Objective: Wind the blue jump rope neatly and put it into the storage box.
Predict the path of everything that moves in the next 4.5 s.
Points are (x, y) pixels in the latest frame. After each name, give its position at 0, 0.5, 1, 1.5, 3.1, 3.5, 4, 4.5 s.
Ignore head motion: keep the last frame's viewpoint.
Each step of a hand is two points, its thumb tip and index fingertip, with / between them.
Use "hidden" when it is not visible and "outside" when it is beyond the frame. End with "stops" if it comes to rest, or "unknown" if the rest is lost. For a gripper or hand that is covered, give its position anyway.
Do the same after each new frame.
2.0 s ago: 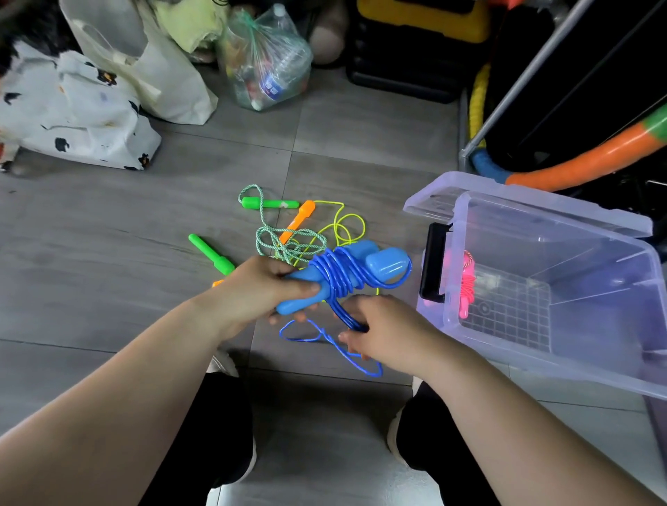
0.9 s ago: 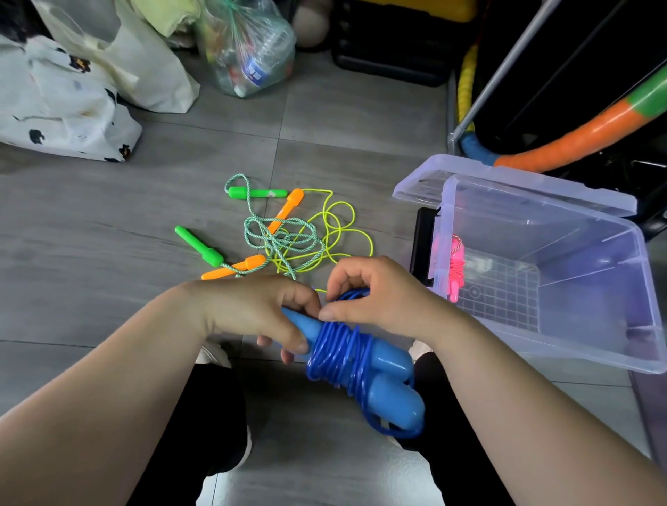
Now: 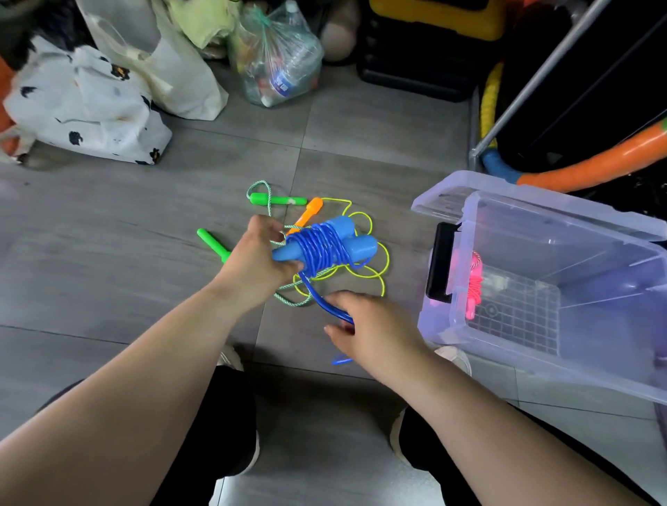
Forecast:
blue jump rope: (321, 249) (355, 346) (373, 306) (312, 236) (361, 277) (347, 222) (356, 213) (372, 251)
left hand: (301, 259)/(291, 231) (321, 354)/(344, 325) (323, 333)/(372, 255) (288, 255)/(290, 222) (332, 310)/(360, 230) (345, 257)/(342, 219) (348, 230)/(355, 226) (350, 272)/(369, 267)
right hand: (322, 310)/(316, 288) (350, 282)/(339, 279) (367, 275)/(369, 276) (336, 306)/(337, 303) (389, 265)/(392, 268) (374, 238)/(359, 233) (421, 223)/(421, 214) (363, 263)/(364, 250)

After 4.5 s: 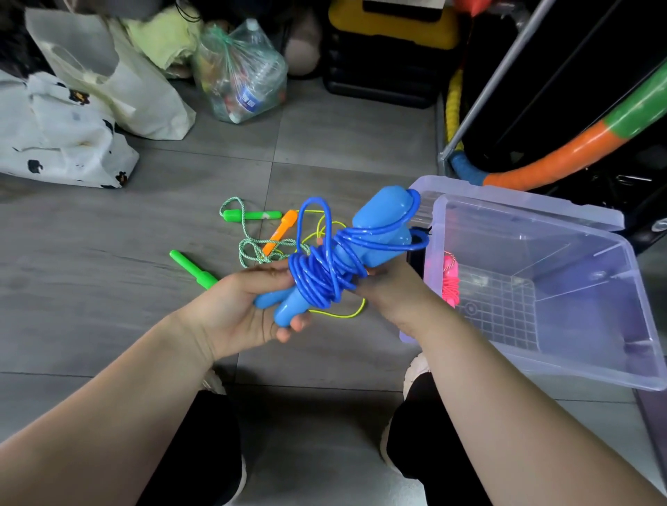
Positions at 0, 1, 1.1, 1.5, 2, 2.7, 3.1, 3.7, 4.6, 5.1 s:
blue jump rope: (331, 265) (311, 238) (312, 240) (306, 254) (279, 232) (308, 248) (286, 232) (303, 245) (312, 252) (318, 261)
left hand: (300, 291)/(326, 282) (300, 261)/(294, 212) (303, 264)/(302, 215) (310, 298)/(306, 239) (299, 267)/(286, 239) (313, 304)/(315, 276) (294, 274)/(304, 260) (307, 288)/(311, 268) (322, 305)/(323, 274) (323, 310)/(329, 280)
right hand: (329, 277)/(327, 264) (322, 269)/(325, 277) (328, 267)/(326, 278) (318, 279)/(323, 290) (305, 275)/(314, 292) (331, 257)/(323, 248) (358, 231)/(340, 231) (333, 249)/(315, 238) (335, 250)/(342, 253) (333, 260)/(334, 259)

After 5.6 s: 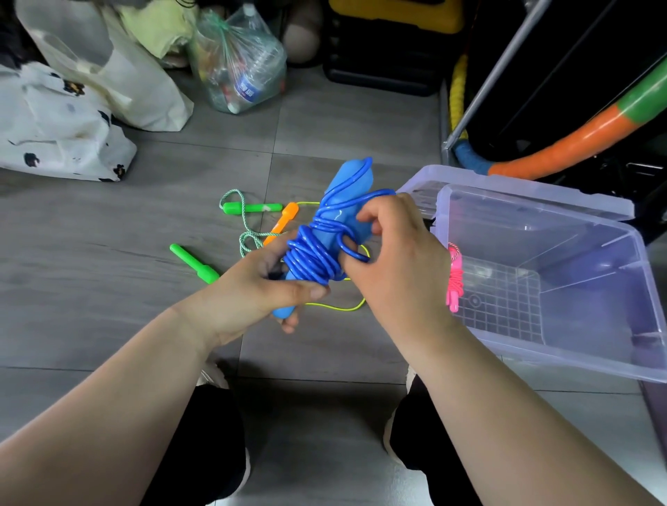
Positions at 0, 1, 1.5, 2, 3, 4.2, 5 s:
blue jump rope: (318, 246) (315, 255) (316, 259) (316, 246) (311, 270) (312, 248) (312, 238)
left hand: (327, 306)/(331, 262) (312, 305)/(325, 264) (310, 311)/(319, 281) (313, 302)/(328, 262) (309, 317)/(326, 274) (310, 304)/(317, 260) (311, 317)/(323, 255)
right hand: (346, 236)/(355, 233) (343, 232)/(338, 257) (331, 252)/(335, 252) (350, 231)/(347, 235) (332, 264)/(328, 264) (350, 225)/(361, 243) (384, 230)/(362, 238)

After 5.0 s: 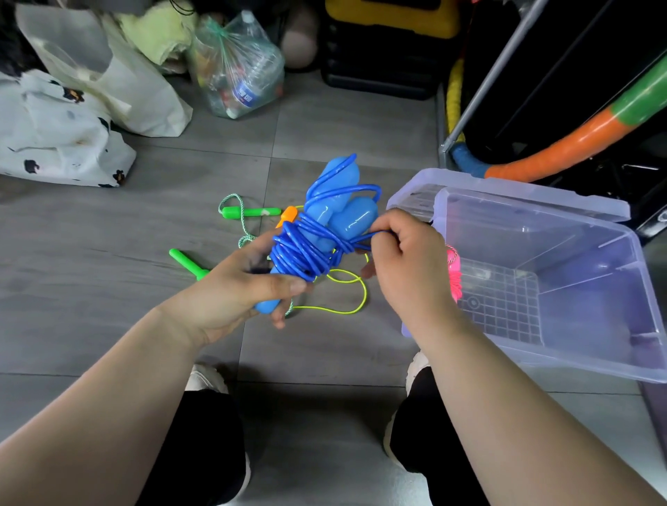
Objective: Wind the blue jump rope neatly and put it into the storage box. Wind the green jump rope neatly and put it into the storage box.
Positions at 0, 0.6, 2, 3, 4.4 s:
blue jump rope: (308, 243) (304, 236) (474, 275) stops
yellow jump rope with orange handles: (339, 280) (339, 280) (339, 280) (339, 280) (283, 250)
left hand: (308, 321)/(320, 259) (328, 276)/(277, 191) (446, 276)/(438, 247) (408, 285)/(400, 271) (158, 291)/(162, 282)
right hand: (380, 234)/(359, 242) (321, 249)/(312, 247) (471, 278)/(476, 275) (484, 257)/(477, 263) (236, 282)/(243, 286)

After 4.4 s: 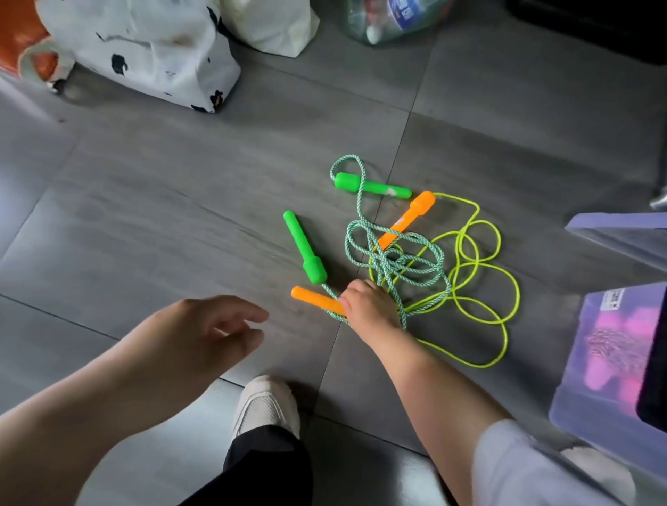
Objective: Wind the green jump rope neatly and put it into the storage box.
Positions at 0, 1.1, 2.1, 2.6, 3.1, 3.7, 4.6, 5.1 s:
green jump rope: (380, 250) (378, 257) (378, 245) (354, 238) (381, 242) outside outside outside
yellow jump rope with orange handles: (438, 276) (454, 263) stops
left hand: (267, 328)/(285, 331) (307, 341)/(320, 302) (311, 274)/(324, 257) (273, 272)/(286, 257) (321, 275)/(328, 293) outside unknown
right hand: (343, 289)/(347, 293) (379, 274)/(384, 290) (389, 230)/(389, 232) (379, 219)/(373, 214) (367, 240)/(377, 248) outside unknown

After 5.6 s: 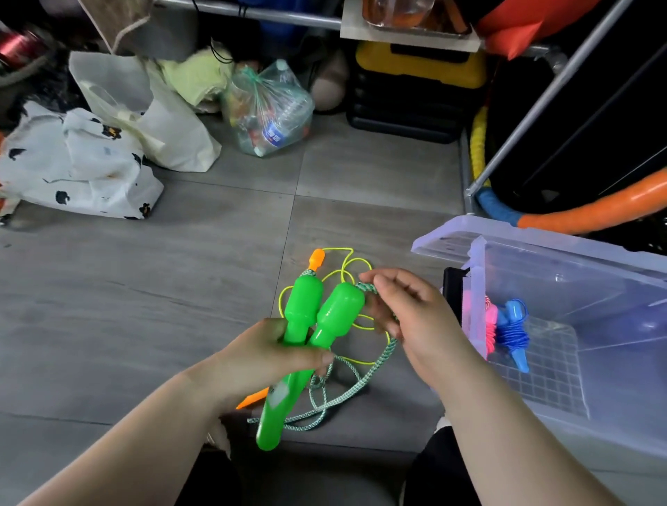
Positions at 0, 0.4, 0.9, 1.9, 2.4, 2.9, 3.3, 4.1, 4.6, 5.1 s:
green jump rope: (311, 339) (314, 364) (328, 380) (304, 360) (311, 400) (363, 409) (348, 342) (367, 315) (322, 290) (355, 309)
left hand: (349, 366)/(333, 358) (339, 373)/(349, 376) (362, 428)/(362, 404) (300, 379)/(289, 367) (311, 432)/(300, 410) (347, 460)/(339, 433) (361, 400)/(350, 375) (357, 350)/(363, 339) (284, 303)/(275, 308) (341, 346)/(338, 340)
right hand: (371, 277)/(359, 280) (361, 286)/(350, 291) (377, 302)/(349, 281) (317, 372)/(309, 366) (306, 406)/(299, 391) (341, 357)/(346, 354) (346, 347)/(336, 341) (379, 283)/(384, 314) (371, 333)/(374, 339) (350, 320)/(383, 259)

